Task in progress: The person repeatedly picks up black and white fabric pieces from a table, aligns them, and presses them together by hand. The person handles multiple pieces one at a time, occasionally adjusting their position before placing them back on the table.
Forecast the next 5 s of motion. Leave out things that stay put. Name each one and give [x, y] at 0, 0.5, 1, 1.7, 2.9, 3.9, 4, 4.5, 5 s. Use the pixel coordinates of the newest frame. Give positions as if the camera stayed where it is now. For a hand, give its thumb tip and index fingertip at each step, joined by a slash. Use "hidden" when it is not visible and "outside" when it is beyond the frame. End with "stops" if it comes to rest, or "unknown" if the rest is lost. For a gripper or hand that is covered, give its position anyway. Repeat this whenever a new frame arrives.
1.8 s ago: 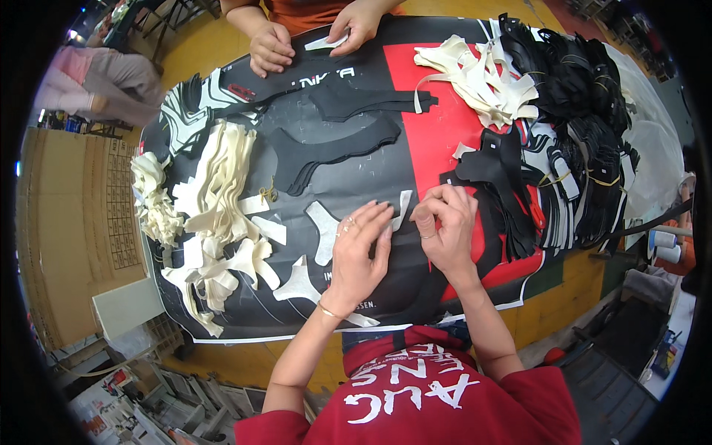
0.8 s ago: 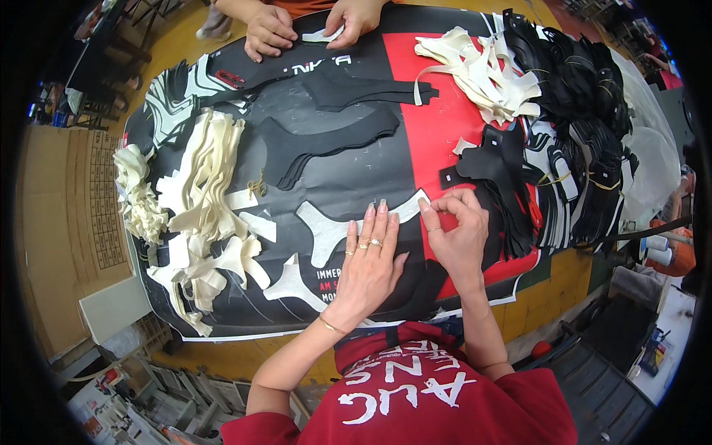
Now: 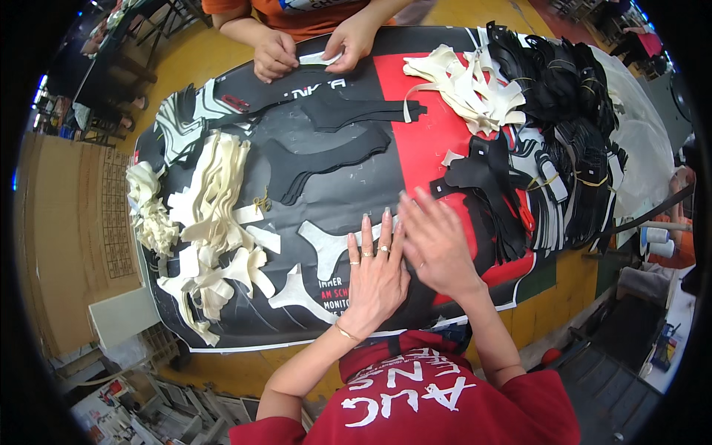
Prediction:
white Y-shaped piece on black fabric: [333, 245] [331, 235] [339, 232] [336, 231] [344, 219] [180, 277] [180, 279] [181, 287] [181, 287]
black Y-shaped fabric piece: [418, 303] [418, 303] [418, 303] [418, 303] [431, 277] [429, 330] [404, 322] [434, 232] [381, 230]
left hand: [402, 263]/[397, 221] [388, 269]/[354, 224] [381, 263]/[343, 219] [448, 312]/[409, 276] [427, 288]/[423, 267] [426, 332]/[413, 308] [412, 331]/[375, 302] [413, 252]/[410, 190] [373, 265]/[343, 211]
right hand: [403, 248]/[405, 211] [396, 260]/[402, 208] [394, 255]/[401, 204] [394, 248]/[400, 202] [384, 232]/[389, 213] [190, 282]/[184, 254] [230, 293]/[229, 268] [447, 224]/[449, 201] [430, 212]/[431, 200]

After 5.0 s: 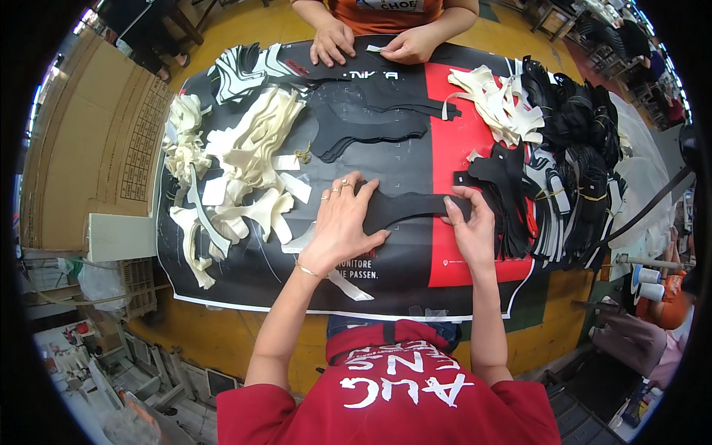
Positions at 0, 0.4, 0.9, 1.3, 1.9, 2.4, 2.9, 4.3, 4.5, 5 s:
white Y-shaped fabric piece: [306, 241] [306, 241] [306, 241] [306, 241] [345, 260] [368, 297] [359, 271] [307, 220] stops
black Y-shaped fabric piece: [403, 207] [420, 211] [399, 220] [409, 212] stops
white adhesive Y-shaped piece: [267, 210] [267, 210] [267, 210] [267, 210] [267, 210] [267, 210] [267, 210] [319, 226] [309, 230] [327, 263]
left hand: [388, 239]/[373, 182] [420, 227]/[407, 201] [376, 199]/[381, 207] [367, 265]/[359, 235] [330, 249]/[331, 239] [373, 311]/[367, 262] [354, 276]/[344, 270] [321, 245]/[301, 224] [320, 242]/[309, 225] [314, 269]/[314, 264]
right hand: [448, 202]/[450, 192] [432, 207]/[429, 180] [426, 218]/[428, 179] [445, 197]/[444, 167] [369, 272]/[368, 261] [384, 305]/[382, 298] [384, 263]/[396, 259] [337, 234]/[335, 218] [329, 248]/[328, 235] [328, 301]/[322, 243]

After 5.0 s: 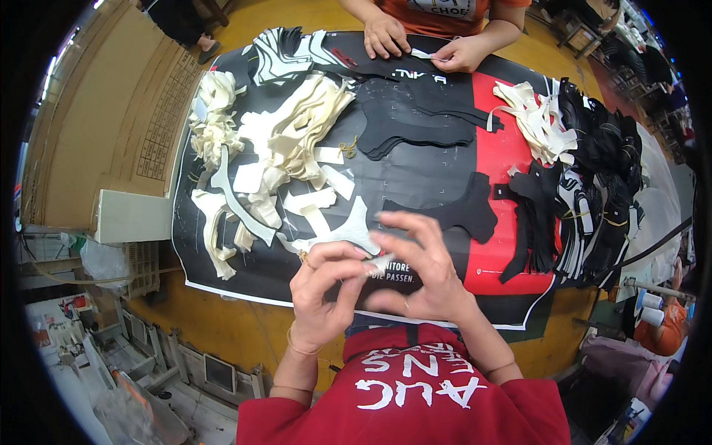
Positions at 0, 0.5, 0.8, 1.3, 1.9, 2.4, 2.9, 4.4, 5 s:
black Y-shaped fabric piece: [458, 212] [458, 212] [458, 212] [431, 217] [448, 237] [454, 215] stops
white adhesive Y-shaped piece: [379, 266] [452, 313] [481, 282] [449, 238] [433, 270] [436, 275] [458, 244] [445, 223] [450, 224]
black Y-shaped fabric piece: hidden [410, 129] [396, 123] [424, 126] [432, 127] [448, 186] [408, 184] stops
left hand: [361, 270]/[364, 266] [437, 305]/[451, 302] [436, 173]/[439, 143] [425, 149]/[421, 123] [419, 142]/[419, 115] [436, 208]/[440, 182] [421, 221]/[430, 213] [429, 234]/[431, 219] [427, 232]/[433, 220]
right hand: [371, 304]/[372, 245] [437, 309]/[432, 274] [479, 267]/[477, 265] [447, 232]/[451, 230] [430, 265]/[437, 265] [435, 270]/[442, 270] [457, 239]/[461, 236] [446, 230]/[449, 226] [467, 233]/[470, 224]

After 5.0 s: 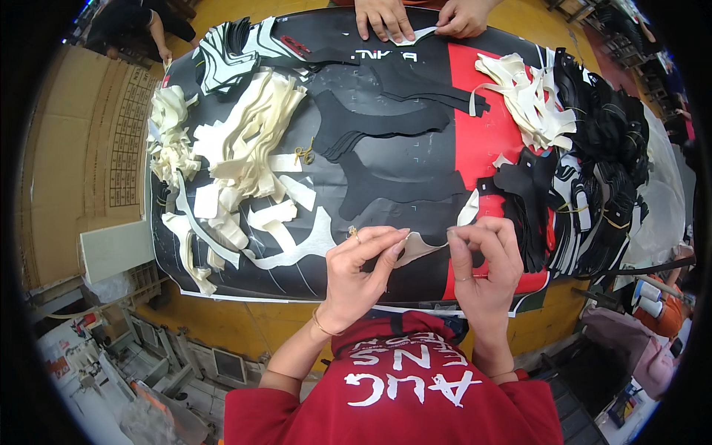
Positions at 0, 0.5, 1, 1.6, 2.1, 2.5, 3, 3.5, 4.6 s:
white adhesive Y-shaped piece: [416, 247] [422, 252] [414, 251] [315, 230] [396, 266] [457, 235] [411, 221] [370, 197] [361, 194]
black Y-shaped fabric piece: [373, 187] [373, 187] [373, 187] [373, 187] [373, 187] [373, 187] [373, 187] [350, 180] [355, 195]
translucent backing paper: hidden hidden hidden [539, 240] [559, 197] stops
left hand: [398, 244]/[403, 229] [405, 257]/[417, 239] [398, 246]/[403, 237] [270, 212]/[283, 205] [374, 244]/[383, 234] [348, 195]/[352, 173] [327, 146]/[320, 141] [344, 192]/[342, 182] [348, 193]/[352, 168]
right hand: [442, 245]/[446, 235] [426, 261]/[425, 250] [424, 262]/[423, 254] [590, 249]/[573, 246] [454, 255]/[484, 204] [472, 225]/[472, 221] [417, 206]/[427, 210] [367, 175]/[379, 188] [364, 175]/[373, 187]

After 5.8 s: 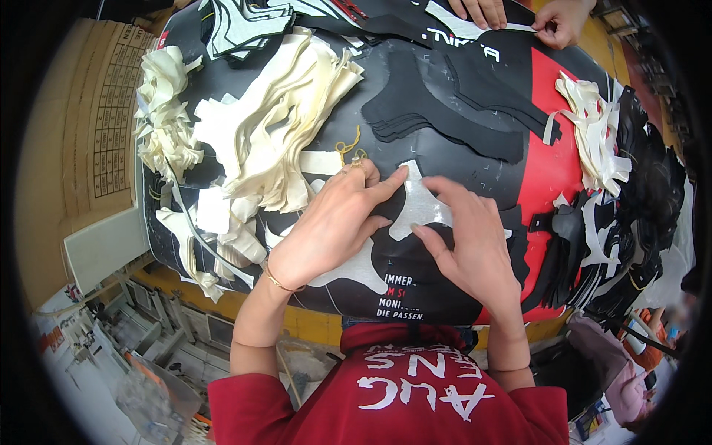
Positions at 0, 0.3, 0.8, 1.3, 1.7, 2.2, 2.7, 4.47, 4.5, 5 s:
white adhesive Y-shaped piece: [421, 207] [419, 204] [423, 200] [422, 200] [421, 197] [437, 202] [423, 205] [425, 204] [426, 204] [415, 200]
black Y-shaped fabric piece: [402, 205] [395, 206] [395, 203] [395, 201] [394, 202] [490, 221] [430, 229] [431, 227] [431, 228] [435, 222]
left hand: [379, 222]/[403, 171] [379, 222]/[402, 167] [382, 217]/[412, 160] [380, 219]/[409, 161] [381, 222]/[408, 160] [412, 221]/[421, 179] [418, 244]/[422, 188] [420, 243]/[423, 184] [420, 243]/[422, 183] [411, 248]/[401, 180]
right hand: [423, 225]/[427, 198] [431, 236]/[418, 216] [430, 233]/[413, 218] [430, 235]/[412, 215] [427, 245]/[413, 214] [425, 262]/[408, 216] [421, 174]/[428, 158] [415, 163]/[422, 147] [416, 161]/[422, 144] [488, 222]/[498, 226]

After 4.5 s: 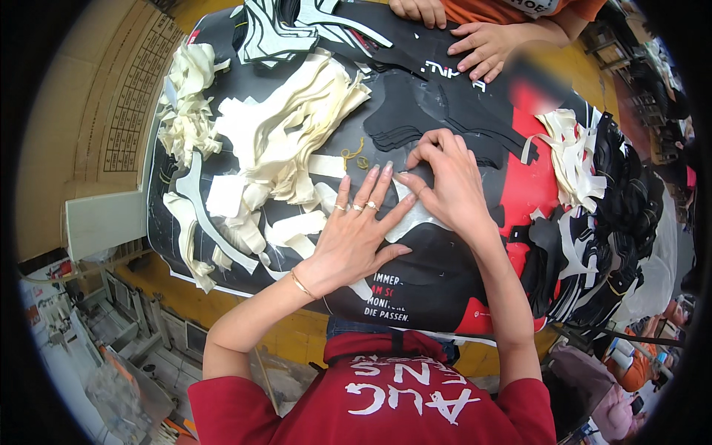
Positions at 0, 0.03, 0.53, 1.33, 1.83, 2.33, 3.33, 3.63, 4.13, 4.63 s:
white adhesive Y-shaped piece: [414, 214] [415, 214] [405, 209] [410, 211] [410, 216] [411, 216] [381, 211] [378, 211] stops
black Y-shaped fabric piece: [418, 230] [419, 230] [419, 224] [468, 210] [419, 230] [426, 229] [448, 216] [464, 200] [457, 199] [439, 216]
left hand: [407, 250]/[413, 195] [407, 249]/[412, 194] [399, 254]/[394, 190] [406, 274]/[399, 213] [409, 274]/[402, 214] [409, 273]/[410, 216] [433, 265]/[425, 204] [430, 265]/[438, 213] [428, 262]/[434, 218] [433, 265]/[440, 217]
right hand: [407, 176]/[414, 163] [408, 175]/[414, 160] [470, 231]/[479, 236] [412, 223]/[418, 221] [445, 216]/[459, 214] [460, 211]/[469, 213] [480, 207]/[486, 209] [454, 202]/[474, 203] [448, 223]/[455, 224] [470, 197]/[475, 202]

